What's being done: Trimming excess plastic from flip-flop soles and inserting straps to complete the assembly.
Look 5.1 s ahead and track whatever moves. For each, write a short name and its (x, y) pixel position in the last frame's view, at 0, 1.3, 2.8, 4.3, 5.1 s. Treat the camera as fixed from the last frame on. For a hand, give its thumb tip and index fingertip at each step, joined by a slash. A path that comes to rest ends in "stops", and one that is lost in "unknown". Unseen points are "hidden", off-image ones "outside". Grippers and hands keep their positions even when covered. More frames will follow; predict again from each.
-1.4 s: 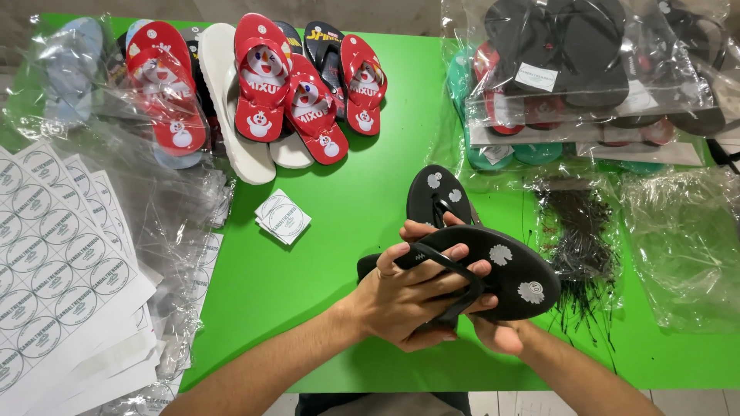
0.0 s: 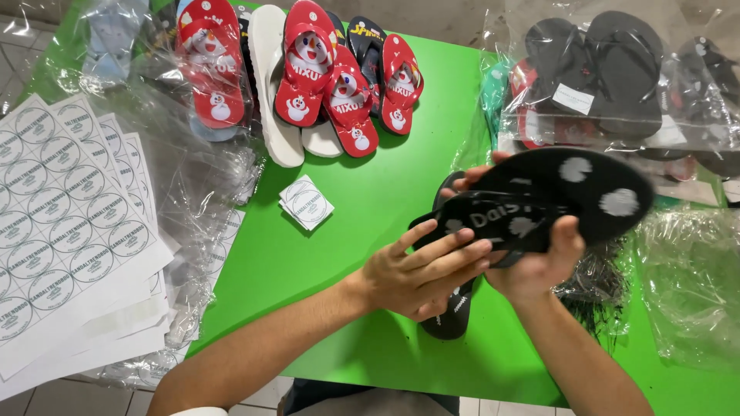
black Daisy flip-flop: (526, 210) (565, 178) (421, 293) (436, 233) (415, 169)
left hand: (445, 289)/(487, 260) (429, 250)/(438, 238) (418, 207)/(441, 222) (407, 208)/(419, 205) (391, 193)/(397, 203)
right hand: (569, 221)/(499, 159) (631, 147)/(529, 136) (438, 203)/(435, 211) (460, 201)/(469, 155) (446, 209)/(458, 159)

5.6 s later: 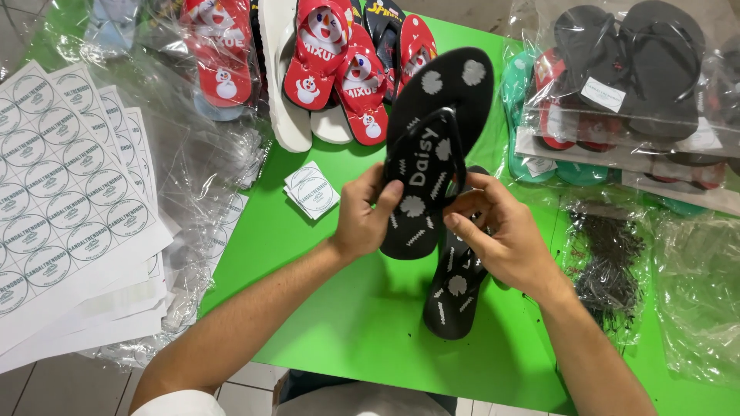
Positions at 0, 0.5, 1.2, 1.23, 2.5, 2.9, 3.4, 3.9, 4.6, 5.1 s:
black Daisy flip-flop: (430, 156) (411, 153) (417, 178) stops
black Daisy flip-flop: (461, 257) (468, 251) (488, 262) (487, 263) (448, 274) (448, 282) (440, 263) (440, 261) (459, 255) (472, 225)
left hand: (395, 181)/(396, 192) (388, 174)/(371, 187) (423, 227)/(431, 190) (426, 229)/(431, 190) (423, 224)/(399, 246) (422, 230)/(412, 254) (401, 204)/(402, 236) (395, 209)/(401, 239) (458, 263)/(438, 213) (435, 252)/(439, 194)
right hand: (450, 221)/(455, 177) (488, 238)/(485, 208) (492, 234)/(493, 205) (489, 237)/(491, 208) (492, 213)/(487, 205) (459, 231)/(460, 205) (456, 256)/(438, 208) (455, 269)/(446, 208) (482, 246)/(461, 216) (485, 221)/(478, 187)

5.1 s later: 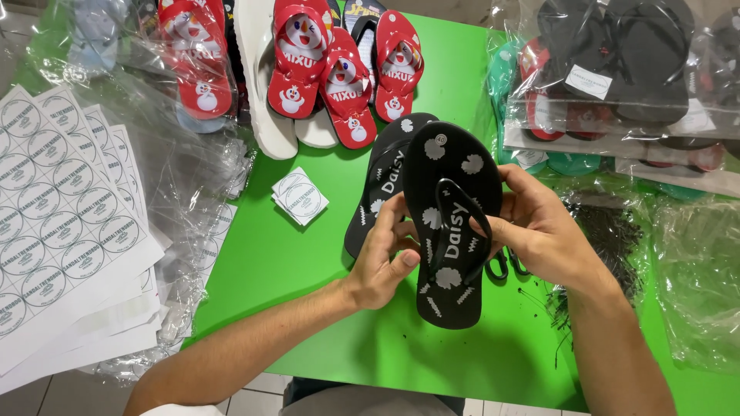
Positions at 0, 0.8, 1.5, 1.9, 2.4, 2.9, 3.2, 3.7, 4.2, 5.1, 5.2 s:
black Daisy flip-flop: (387, 181) (387, 181) (387, 181) (387, 181) (387, 181) (387, 181) (387, 181) (419, 201) (493, 184) (560, 188) (560, 187)
black Daisy flip-flop: (452, 225) (465, 215) (459, 225) (616, 149) (469, 197) (456, 206) (460, 198) (469, 184) (507, 172) (572, 172) (571, 172)
left hand: (417, 254)/(422, 194) (475, 328)/(476, 233) (458, 314)/(476, 266) (459, 301)/(481, 285) (402, 220)/(417, 202) (403, 221)/(417, 209) (391, 228)/(393, 218) (391, 197)/(388, 180) (416, 220)/(412, 181) (453, 252)/(435, 181) (473, 302)/(460, 220)
right hand: (467, 221)/(459, 185) (491, 225)/(494, 195) (490, 239)/(485, 211) (648, 163)/(691, 127) (499, 192)/(520, 136) (490, 201)/(491, 172) (443, 224)/(433, 191) (432, 219)/(442, 210) (507, 183)/(507, 183) (580, 182)/(576, 185) (577, 180)/(575, 185)

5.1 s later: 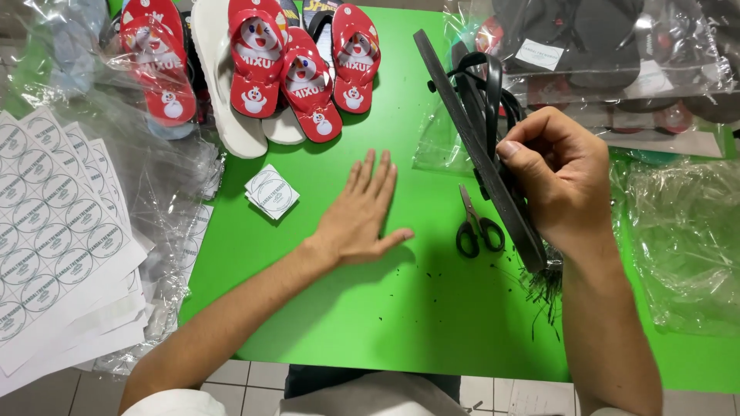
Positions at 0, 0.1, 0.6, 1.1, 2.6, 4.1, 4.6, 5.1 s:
black Daisy flip-flop: (480, 153) (480, 152) (490, 154) (476, 166) (467, 180) (372, 240) (378, 240) (384, 243)
black Daisy flip-flop: (503, 139) (503, 138) (508, 141) (501, 156) (496, 158) (426, 219) (438, 232) (449, 245)
left hand: (416, 230)/(396, 164) (438, 277)/(420, 199) (425, 298)/(409, 219) (485, 349)/(448, 269) (501, 295)/(458, 237) (432, 415)/(404, 386) (382, 341)/(375, 326) (382, 323)/(372, 298)
right hand: (508, 147)/(508, 151) (506, 145)/(507, 151) (516, 144)/(519, 151) (505, 153)/(510, 159) (501, 163)/(506, 166) (396, 243)/(403, 243) (399, 285)/(407, 241) (411, 287)/(423, 245)

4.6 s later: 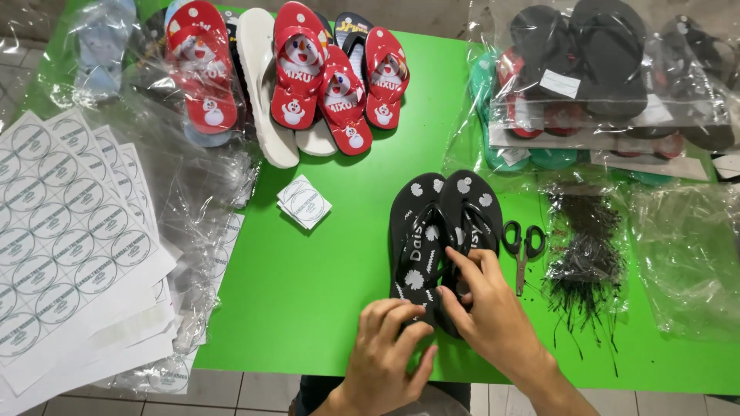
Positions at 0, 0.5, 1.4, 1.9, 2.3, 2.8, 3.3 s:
black Daisy flip-flop: (417, 248) (421, 252) (394, 239) stops
black Daisy flip-flop: (469, 243) (478, 255) (457, 252) stops
left hand: (434, 345)/(427, 331) (423, 329)/(414, 305) (424, 330)/(412, 320) (424, 343)/(416, 343) (418, 340)/(411, 340) stops
right hand: (439, 292)/(445, 250) (448, 295)/(461, 254) (544, 301)/(541, 286) (549, 310)/(554, 307) (545, 306)/(548, 302) (542, 297)/(544, 295) (592, 283)/(593, 284)

